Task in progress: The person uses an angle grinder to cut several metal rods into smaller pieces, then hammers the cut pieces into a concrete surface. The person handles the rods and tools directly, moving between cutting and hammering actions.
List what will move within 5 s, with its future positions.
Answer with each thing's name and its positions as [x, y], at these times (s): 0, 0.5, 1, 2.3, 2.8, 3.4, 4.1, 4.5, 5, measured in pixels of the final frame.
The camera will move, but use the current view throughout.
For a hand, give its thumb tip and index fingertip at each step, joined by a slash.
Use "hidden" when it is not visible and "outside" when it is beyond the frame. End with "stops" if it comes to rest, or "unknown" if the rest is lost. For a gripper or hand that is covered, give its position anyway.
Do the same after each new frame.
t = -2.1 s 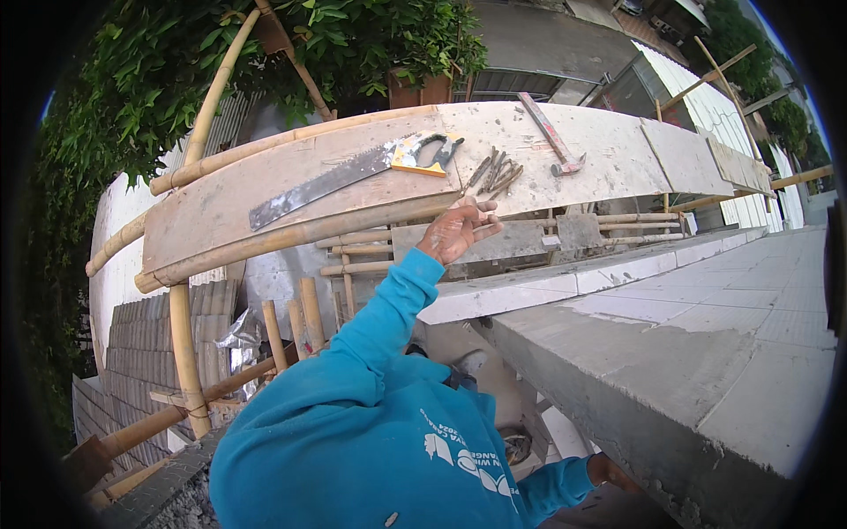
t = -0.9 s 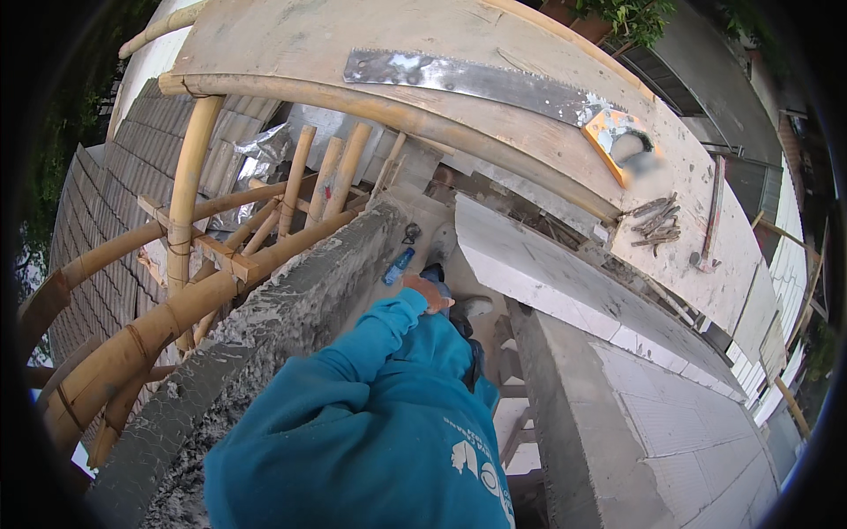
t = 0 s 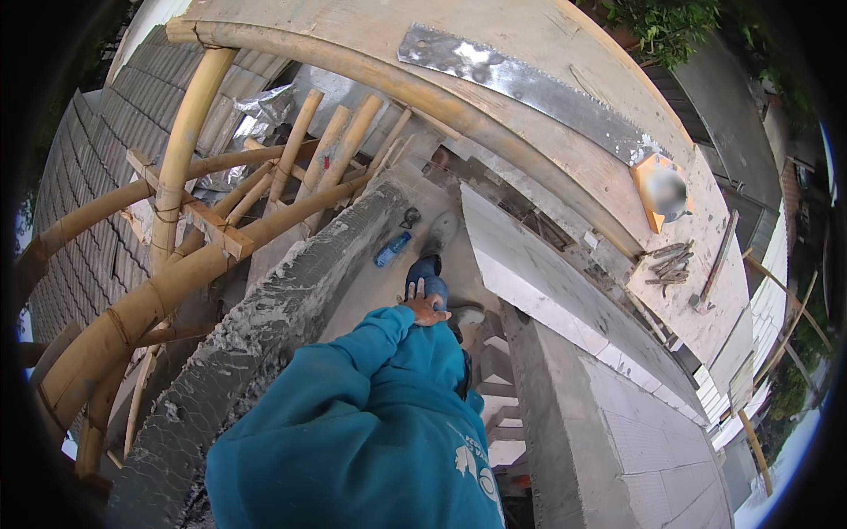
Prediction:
claw hammer with worn red metal handle: [716, 264] [716, 264] [711, 252] [580, 302] [562, 375] [529, 393] [484, 384] [469, 395] [469, 354]
short bent rusty metal rod: hidden hidden hidden hidden hidden [670, 270] [502, 314] [414, 310] [423, 278]
left hand: [450, 313]/[433, 301] [621, 238]/[630, 225] [698, 273]/[705, 276] [614, 283]/[604, 251] [616, 301]/[610, 282] [671, 284]/[671, 273] [516, 304]/[518, 290] [417, 312]/[417, 300] [421, 283]/[422, 279]
right hand: [584, 448]/[602, 452] outside outside outside [515, 389]/[519, 386] [485, 402]/[486, 400] [459, 411]/[468, 405] [454, 415]/[463, 412] [457, 372]/[460, 375]

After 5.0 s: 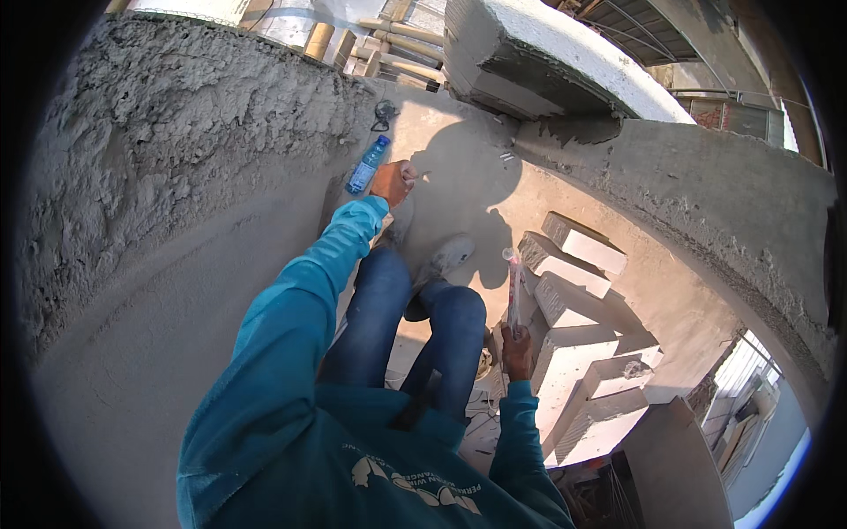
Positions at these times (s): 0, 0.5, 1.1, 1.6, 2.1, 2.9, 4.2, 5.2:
claw hammer with worn red metal handle: [515, 291] [493, 235] [489, 224] [481, 183] [491, 178] [487, 181] [495, 179] [526, 242]
short bent rusty metal rod: [413, 175] [453, 164] [448, 165] [449, 159] [448, 159] [454, 163] stops
left hand: [412, 183]/[412, 176] [450, 169]/[452, 162] [440, 167]/[439, 164] stops
right hand: [503, 326]/[509, 332] [478, 259]/[490, 262] [470, 245]/[475, 246] [469, 212]/[476, 208] [477, 203]/[483, 202] [475, 210]/[484, 205] [478, 206]/[486, 202] [488, 213]/[490, 215]

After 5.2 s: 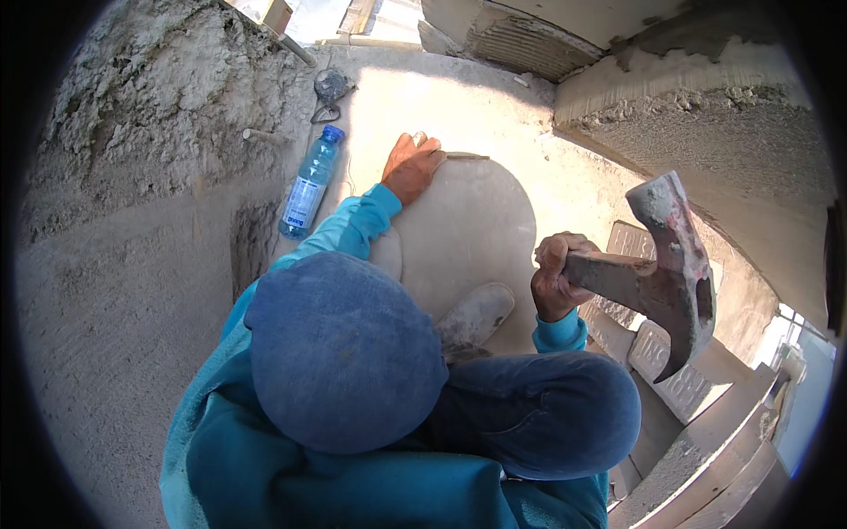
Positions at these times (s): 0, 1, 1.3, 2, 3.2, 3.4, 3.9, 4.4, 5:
claw hammer with worn red metal handle: [633, 282] [527, 212] [521, 192] [522, 182] [588, 161] [597, 227] [603, 171] [522, 190] [690, 295]
short bent rusty metal rod: [461, 155] [453, 108] [468, 146] [465, 144] [462, 137] [469, 136] [468, 135] [467, 147] [476, 146]
left hand: [432, 161]/[440, 160] [449, 128]/[438, 127] [448, 153]/[444, 153] [446, 149]/[447, 151] [445, 140]/[443, 141] [447, 142]/[446, 142] [452, 143]/[450, 139] [447, 151]/[451, 149] [445, 152]/[453, 150]
right hand: [549, 235]/[553, 239] [506, 261]/[520, 252] [509, 241]/[522, 232] [509, 228]/[521, 221] [539, 201]/[550, 201] [526, 216]/[532, 216] [548, 200]/[559, 201] [507, 235]/[520, 226] [572, 222]/[576, 220]

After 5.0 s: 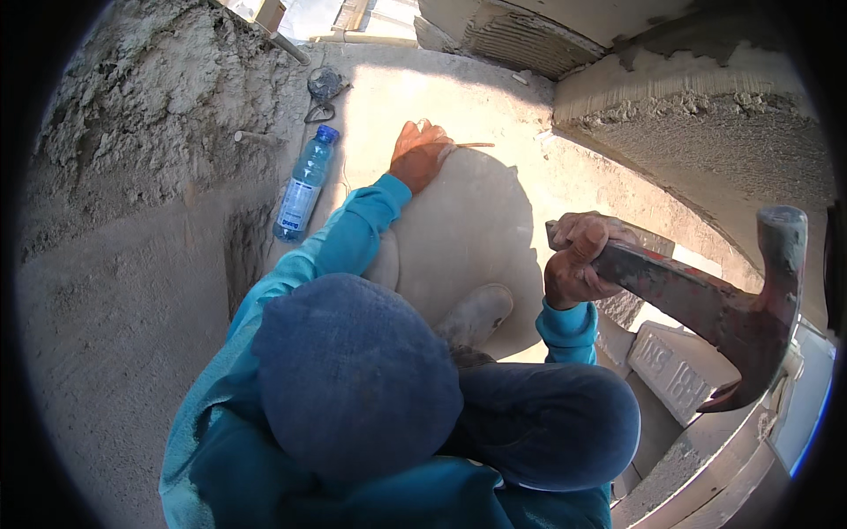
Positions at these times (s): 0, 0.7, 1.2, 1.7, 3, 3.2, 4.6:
claw hammer with worn red metal handle: [688, 294] [538, 214] [529, 225] [531, 225] [512, 185] [541, 210] [598, 218]
short bent rusty metal rod: [468, 144] [479, 126] [493, 124] [484, 126] [471, 151] [486, 149] [483, 163]
left hand: [437, 151]/[445, 149] [475, 135]/[462, 136] [469, 132]/[478, 114] [464, 132]/[463, 128] [462, 158]/[454, 156] [467, 165]/[460, 160] [466, 167]/[463, 166]
right hand: [569, 222]/[573, 219] [508, 254]/[518, 250] [500, 264]/[516, 257] [502, 264]/[515, 258] [509, 235]/[520, 229] [523, 256]/[532, 252] [542, 235]/[555, 230]

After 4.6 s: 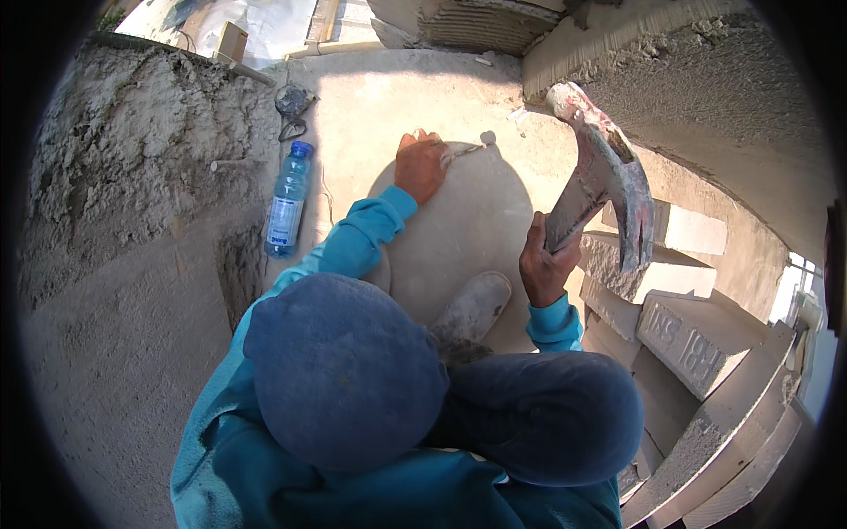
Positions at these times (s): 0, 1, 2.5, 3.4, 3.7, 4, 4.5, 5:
claw hammer with worn red metal handle: [586, 190] [531, 210] [549, 247] [579, 490] [616, 500] [658, 508] [744, 509] hidden
short bent rusty metal rod: [464, 152] [472, 172] [480, 162] [91, 275] hidden hidden hidden hidden
left hand: [447, 158]/[445, 157] [455, 174]/[450, 171] [465, 167]/[456, 161] [88, 272]/[101, 243] unknown
right hand: [529, 216]/[543, 209] [519, 259]/[528, 254] [530, 290]/[538, 291] outside/[564, 527] outside [731, 527]/outside unknown

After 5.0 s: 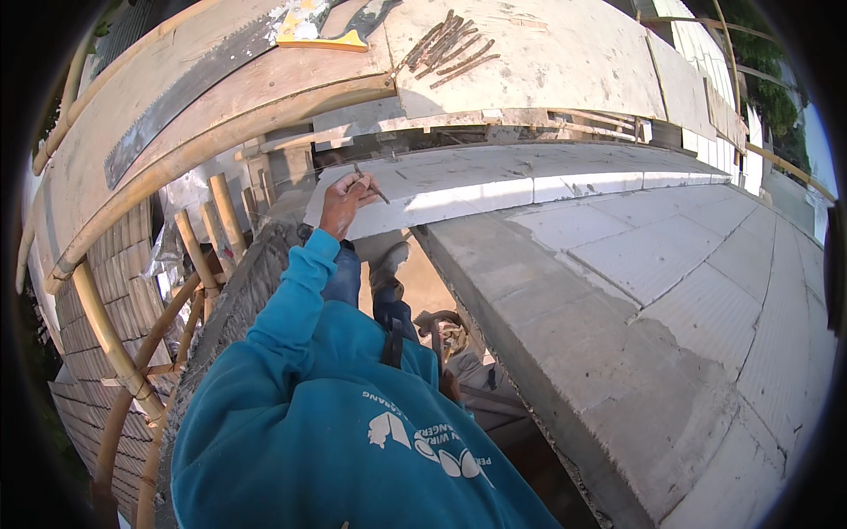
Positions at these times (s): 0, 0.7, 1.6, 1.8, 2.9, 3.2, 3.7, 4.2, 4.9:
claw hammer with worn red metal handle: [437, 346] [441, 328] [423, 292] [406, 218] [546, 168] [553, 163] [549, 171] stops
short bent rusty metal rod: [372, 185] [322, 196] [382, 154] [351, 154] [449, 155] [509, 174] [512, 189] [513, 197] [514, 199]
left hand: [363, 178]/[371, 179] [308, 192]/[316, 188] [372, 144]/[377, 144] [345, 147]/[349, 147] [449, 147]/[450, 148] [509, 169]/[508, 168] [515, 185]/[508, 188] [515, 192]/[508, 194] [517, 193]/[509, 195]
right hand: [444, 371]/[446, 370] [452, 359]/[455, 357] [418, 340]/[424, 336] [398, 223]/[392, 230] [570, 180]/[573, 175] [565, 187]/[571, 182] [564, 197]/[567, 186] [554, 187]/[560, 180] [555, 178]/[562, 176]

